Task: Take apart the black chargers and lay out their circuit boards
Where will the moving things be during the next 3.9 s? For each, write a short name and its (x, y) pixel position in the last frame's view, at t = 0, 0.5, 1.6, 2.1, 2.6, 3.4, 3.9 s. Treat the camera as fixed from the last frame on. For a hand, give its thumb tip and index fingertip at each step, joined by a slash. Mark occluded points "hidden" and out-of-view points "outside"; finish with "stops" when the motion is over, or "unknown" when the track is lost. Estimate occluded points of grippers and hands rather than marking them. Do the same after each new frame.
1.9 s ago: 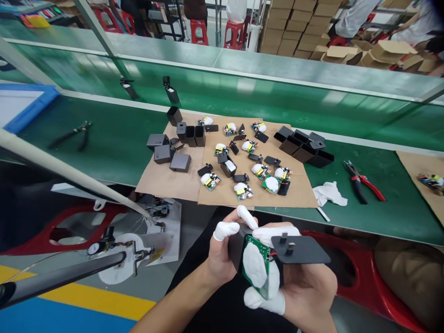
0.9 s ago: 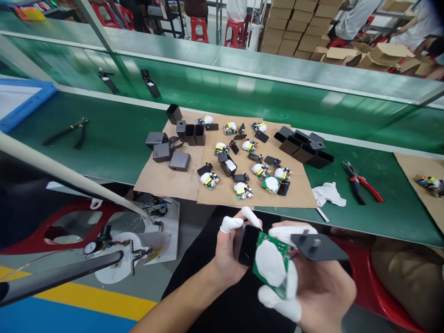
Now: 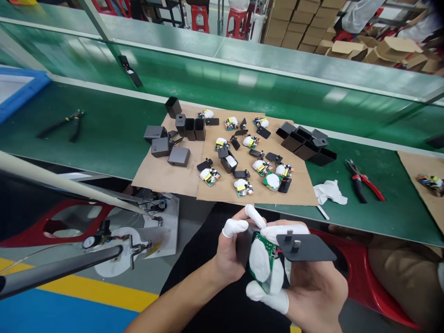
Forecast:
dark grey charger casing: (245, 245) (243, 245) (243, 228) (255, 250) (279, 272) (266, 228) (281, 223)
green circuit board with black plug cap: (262, 261) (259, 258) (251, 221) (256, 230) (275, 242) (281, 217) (284, 206)
left hand: (250, 223)/(258, 228) (248, 221)/(257, 227) (237, 209)/(245, 210) (245, 237)/(236, 229) (263, 310)/(247, 232) (274, 250)/(256, 225) (262, 241)/(250, 199)
right hand: (252, 281)/(273, 239) (250, 271)/(270, 240) (248, 250)/(260, 234) (249, 273)/(268, 231) (281, 318)/(295, 245) (270, 212)/(265, 212) (284, 236)/(296, 207)

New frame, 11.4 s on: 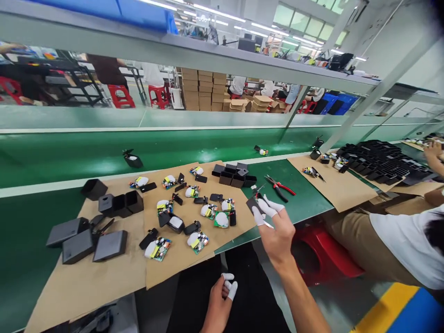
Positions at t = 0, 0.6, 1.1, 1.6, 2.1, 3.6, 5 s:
dark grey charger casing: (255, 204) (256, 214) (256, 217) (249, 214) (245, 214) (245, 213) (254, 207)
left hand: (238, 282)/(235, 279) (237, 282)/(235, 280) (236, 280)/(235, 277) (235, 278)/(235, 277) (235, 280)/(234, 277) (212, 251)/(213, 243) unknown
right hand: (255, 214)/(255, 205) (263, 214)/(262, 205) (262, 218)/(261, 213) (249, 220)/(246, 213) (250, 220)/(249, 215) (245, 221)/(247, 211) (253, 210)/(252, 203)

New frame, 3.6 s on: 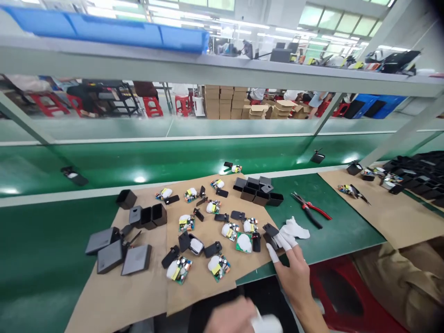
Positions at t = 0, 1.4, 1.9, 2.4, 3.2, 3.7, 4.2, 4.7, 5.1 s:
dark grey charger casing: (273, 239) (285, 235) (321, 262) (311, 259) (284, 251) (275, 248) (271, 251) (275, 251) (274, 255)
circuit board with white pad and yellow parts: (235, 168) hidden hidden outside outside outside outside outside outside
right hand: (272, 249)/(274, 237) (284, 240)/(283, 230) (342, 271)/(314, 248) (328, 270)/(311, 256) unknown

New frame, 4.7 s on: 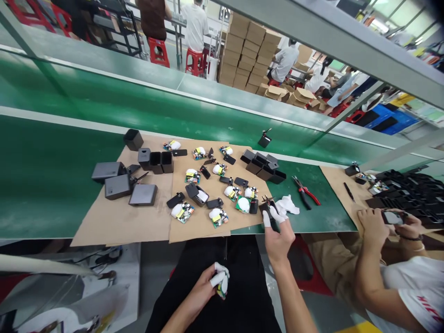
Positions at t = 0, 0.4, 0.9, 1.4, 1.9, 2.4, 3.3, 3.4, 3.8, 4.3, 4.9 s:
dark grey charger casing: (269, 214) (267, 217) (298, 226) (296, 227) (294, 229) (300, 234) (294, 224) (291, 218) (290, 217) (290, 209) (286, 207)
left hand: (225, 274)/(226, 277) (224, 273)/(226, 276) (223, 273)/(225, 272) (222, 274)/(225, 270) (222, 274)/(225, 271) (221, 273)/(224, 268) stops
right hand: (267, 216)/(270, 210) (264, 217)/(268, 213) (307, 228)/(298, 220) (299, 234)/(295, 222) (298, 239)/(298, 225) (302, 239)/(294, 229) (300, 221)/(292, 219) (296, 216)/(291, 213) (295, 214)/(290, 213) (298, 205)/(289, 207) (291, 207)/(291, 206)

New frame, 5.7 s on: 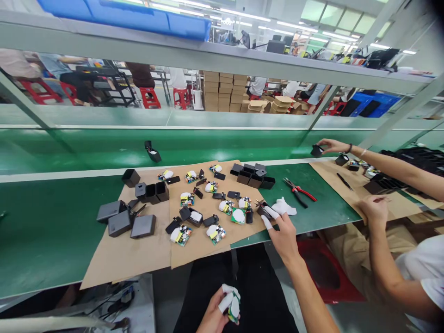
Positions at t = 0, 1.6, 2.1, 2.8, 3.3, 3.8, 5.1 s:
dark grey charger casing: (267, 214) hidden hidden (262, 221) (265, 220) stops

